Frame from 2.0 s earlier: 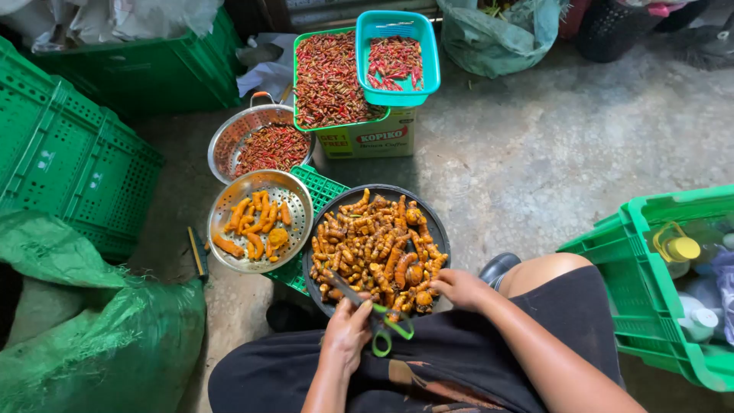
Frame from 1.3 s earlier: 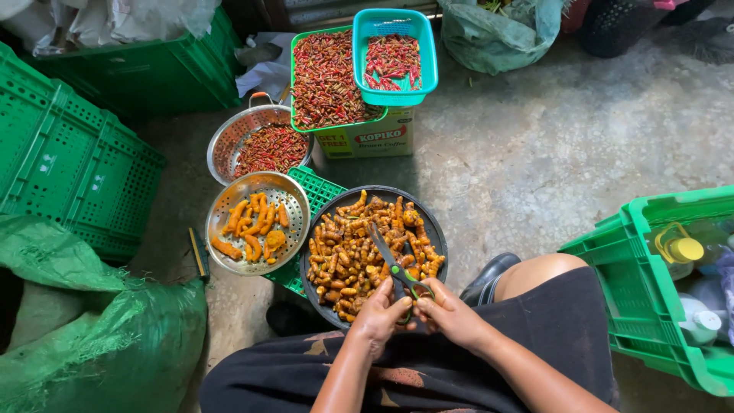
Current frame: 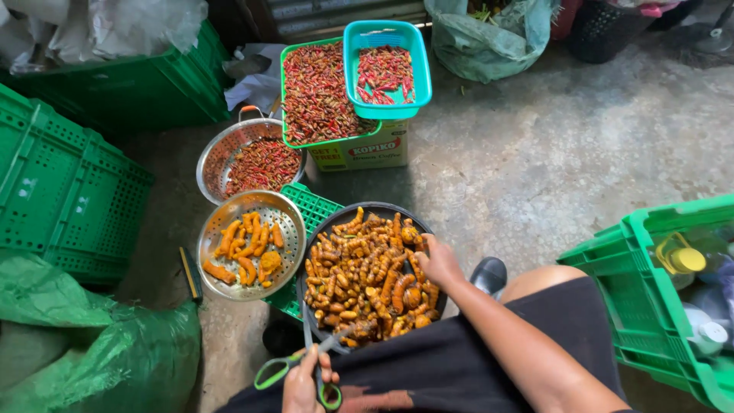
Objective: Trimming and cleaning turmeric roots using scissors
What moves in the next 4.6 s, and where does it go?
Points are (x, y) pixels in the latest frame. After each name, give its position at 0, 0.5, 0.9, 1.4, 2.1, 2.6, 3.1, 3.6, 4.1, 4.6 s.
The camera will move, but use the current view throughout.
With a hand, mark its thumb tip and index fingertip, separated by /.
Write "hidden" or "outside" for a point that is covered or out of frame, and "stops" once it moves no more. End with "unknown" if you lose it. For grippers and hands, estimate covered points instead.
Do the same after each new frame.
green-handled scissors: (312, 356) (305, 375) (313, 361) (315, 362) (331, 353) stops
long thick turmeric root: hidden hidden (418, 249) (420, 251) (431, 244) (409, 259) (432, 232) (412, 278) (420, 274) (382, 238)
slender turmeric root: hidden hidden hidden hidden hidden (404, 256) (422, 244) (411, 284) (430, 287) (377, 245)
knobby round turmeric chunk: (411, 235) (396, 230) (349, 213) stops
left hand: (313, 345)/(326, 362) (310, 365)/(313, 373) (321, 354)/(322, 361) (323, 357)/(316, 358) (333, 351)/(329, 350) (336, 353)/(332, 351) (334, 346)/(331, 344) stops
right hand: (417, 253)/(423, 235) (400, 225)/(400, 222) (362, 255)/(355, 241) (433, 268)/(431, 267) (439, 257)/(439, 247) (420, 277)/(423, 268) (417, 255)/(424, 256) (432, 282)/(424, 285) (448, 272)/(437, 274) (386, 254)/(370, 222)

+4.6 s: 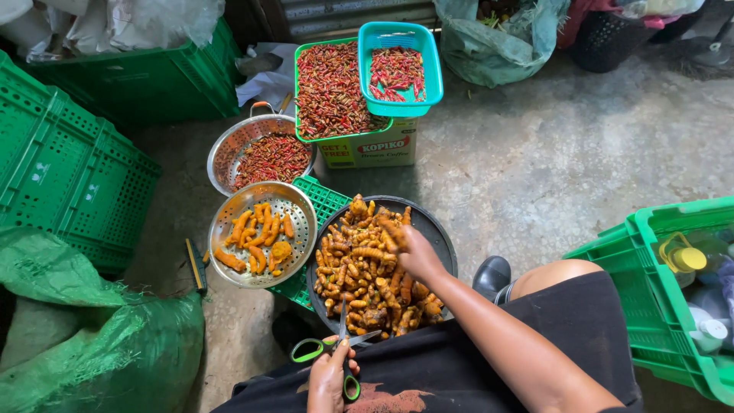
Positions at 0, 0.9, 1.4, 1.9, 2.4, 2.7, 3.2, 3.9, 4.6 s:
green-handled scissors: (341, 343) (343, 344) (343, 349) (361, 327) (427, 293) (405, 278) (424, 287) (419, 293) (420, 296)
long thick turmeric root: (395, 233) (396, 260) (462, 261) (464, 267) (467, 271) (459, 278) (465, 282) (467, 273) (466, 279)
left hand: (345, 340)/(342, 338) (346, 341)/(343, 340) (347, 345)/(346, 344) (364, 324)/(363, 321) (441, 291)/(434, 296) (418, 277)/(392, 264) (441, 289)/(416, 276) (432, 298)/(415, 291) (442, 295)/(428, 300)
right hand: (397, 249)/(382, 217) (400, 282)/(383, 263) (460, 280)/(459, 272) (448, 279)/(455, 273) (480, 257)/(454, 259) (475, 264)/(453, 273) (466, 270)/(455, 266) (448, 281)/(448, 271) (444, 282)/(450, 276)

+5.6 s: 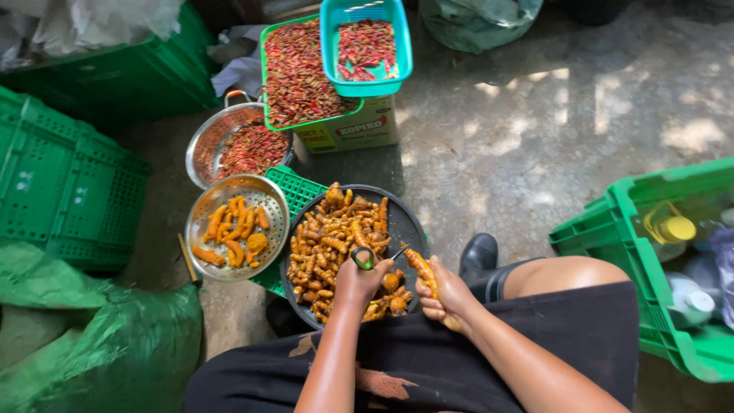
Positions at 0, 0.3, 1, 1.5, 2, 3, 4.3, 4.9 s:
green-handled scissors: (374, 264) (398, 274) (385, 266) (385, 258) (381, 257) (388, 265) (388, 261) (382, 257)
long thick turmeric root: (423, 272) (441, 262) (433, 269) (430, 267) (427, 266) (427, 273) stops
left hand: (392, 264)/(379, 272) (420, 273)/(402, 282) (408, 273)/(370, 254) (406, 259)/(366, 235) (400, 265)/(370, 247) (408, 274)/(382, 258) (402, 268)/(377, 257) (399, 266)/(373, 253)
right hand: (432, 259)/(413, 268) (443, 250)/(430, 258) (437, 258)/(431, 272) (435, 258)/(422, 267) (436, 257)/(420, 258) (431, 264)/(423, 274) (431, 261)/(422, 268) (426, 268)/(412, 274)

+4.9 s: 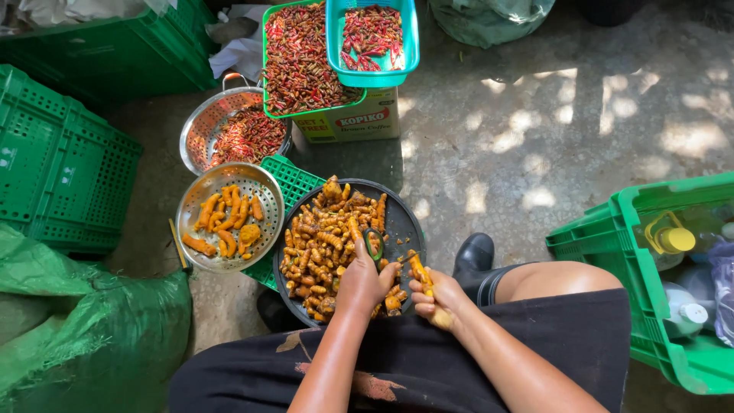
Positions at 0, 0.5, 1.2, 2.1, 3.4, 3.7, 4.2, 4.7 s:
left hand: (397, 266)/(370, 252) (394, 271)/(368, 260) (395, 270)/(370, 258) (405, 279)/(383, 266) (408, 272)/(381, 257) (394, 259)/(357, 236) (402, 267)/(373, 254) (383, 264)/(358, 254)
right hand: (424, 268)/(409, 274) (425, 271)/(413, 278) (427, 270)/(417, 268) (441, 249)/(412, 263) (432, 250)/(408, 272) (434, 248)/(417, 275) (435, 246)/(416, 271) (423, 259)/(413, 268)

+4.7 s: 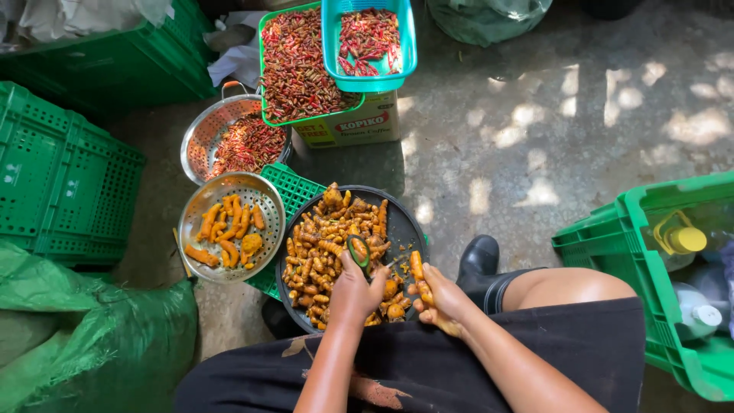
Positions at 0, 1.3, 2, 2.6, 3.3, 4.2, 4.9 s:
green-handled scissors: (367, 263) (370, 258) (369, 258) (378, 265) (370, 257) (359, 264) (375, 281)
left hand: (385, 270)/(360, 261) (382, 264)/(353, 252) (383, 266)/(358, 261) (398, 274)/(366, 259) (385, 264)/(352, 248) (379, 266)/(344, 257) (395, 289)/(369, 275)
right hand: (425, 264)/(415, 273) (418, 277)/(405, 272) (415, 283)/(406, 288) (423, 272)/(411, 269) (418, 280)/(403, 269) (422, 278)/(407, 266) (439, 242)/(421, 239)

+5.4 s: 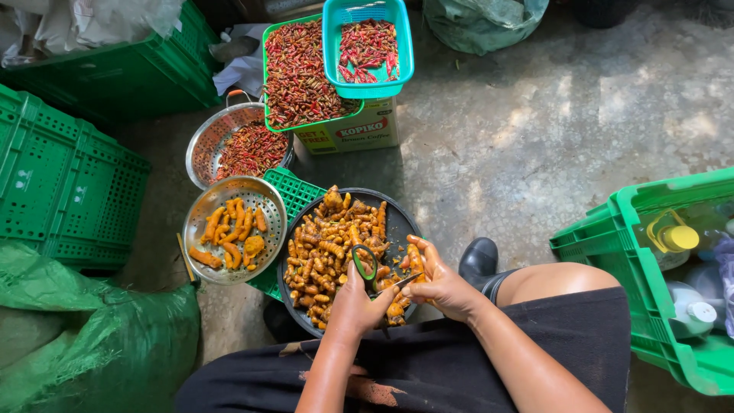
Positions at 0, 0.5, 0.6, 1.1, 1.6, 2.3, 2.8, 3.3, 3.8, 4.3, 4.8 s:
green-handled scissors: (376, 283) (380, 276) (380, 275) (384, 275) (386, 275) (385, 279) (381, 271) (381, 271) (381, 273) (383, 269) (385, 265)
left hand: (395, 290)/(371, 273) (394, 284)/(374, 270) (396, 283)/(375, 270) (397, 283)/(379, 265) (399, 284)/(377, 253) (398, 286)/(378, 269) (396, 279)/(374, 264) (394, 278)/(377, 268) (392, 280)/(377, 269) (393, 278)/(376, 266) (396, 272)/(379, 261)
right hand: (404, 296)/(410, 239) (401, 286)/(404, 239) (403, 282)/(408, 236) (407, 282)/(409, 235) (407, 280)/(407, 237) (402, 280)/(407, 245) (401, 271)/(407, 252) (400, 272)/(410, 244) (397, 268)/(409, 253) (401, 266)/(412, 253) (404, 257)/(410, 259)

